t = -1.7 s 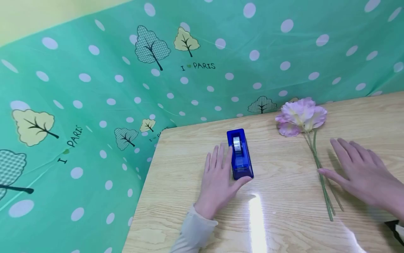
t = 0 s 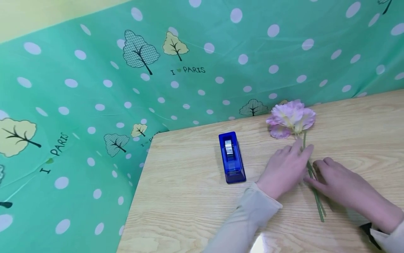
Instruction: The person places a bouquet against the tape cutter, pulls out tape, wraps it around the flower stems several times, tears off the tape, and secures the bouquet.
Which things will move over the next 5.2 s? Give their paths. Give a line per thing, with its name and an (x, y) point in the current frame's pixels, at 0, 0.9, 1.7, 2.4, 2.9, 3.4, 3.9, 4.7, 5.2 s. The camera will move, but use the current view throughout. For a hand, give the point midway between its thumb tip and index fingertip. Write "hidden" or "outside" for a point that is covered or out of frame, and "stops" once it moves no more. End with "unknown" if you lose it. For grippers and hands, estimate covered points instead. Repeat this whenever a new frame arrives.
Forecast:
pink artificial flower bouquet: (300, 139) (300, 139) (301, 141) (299, 141) (296, 140) (294, 136) (287, 135) (268, 146) (256, 155)
left hand: (308, 156) (308, 160) (307, 164) (307, 164) (303, 161) (302, 159) (291, 146) (271, 144) (254, 155)
right hand: (310, 178) (310, 178) (312, 178) (312, 181) (310, 179) (306, 173) (305, 173) (297, 180) (291, 175)

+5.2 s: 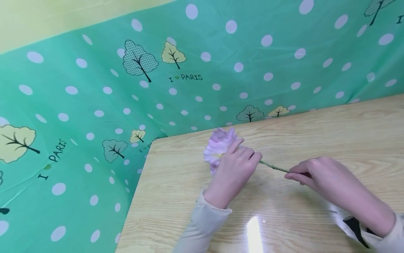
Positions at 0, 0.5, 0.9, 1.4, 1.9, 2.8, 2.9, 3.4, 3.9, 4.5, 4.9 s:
pink artificial flower bouquet: (252, 159) (237, 168) (229, 178) (222, 185) (218, 187) stops
left hand: (250, 159) (240, 170) (238, 180) (228, 186) (222, 188) (221, 189) stops
right hand: (286, 179) (274, 181) (266, 186) (258, 192) (253, 196) (249, 193) (248, 192) (249, 191) (249, 191) (248, 191) (245, 187)

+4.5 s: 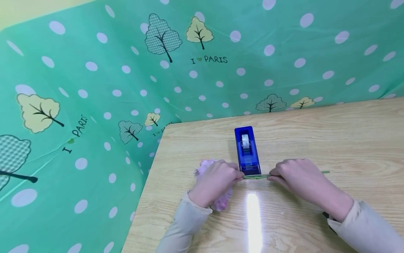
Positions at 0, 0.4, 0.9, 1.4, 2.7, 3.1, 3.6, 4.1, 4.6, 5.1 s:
right hand: (271, 183) (267, 178) (267, 179) (269, 179) (254, 172) (250, 170) (250, 168) (249, 166) (250, 169) (250, 171)

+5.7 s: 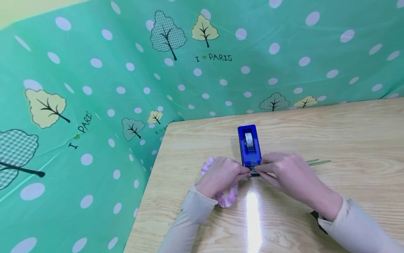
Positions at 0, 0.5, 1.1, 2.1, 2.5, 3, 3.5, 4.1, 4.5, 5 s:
right hand: (256, 175) (256, 181) (255, 184) (256, 178) (254, 180) (255, 174) (253, 170) (253, 170) (258, 173) (257, 173)

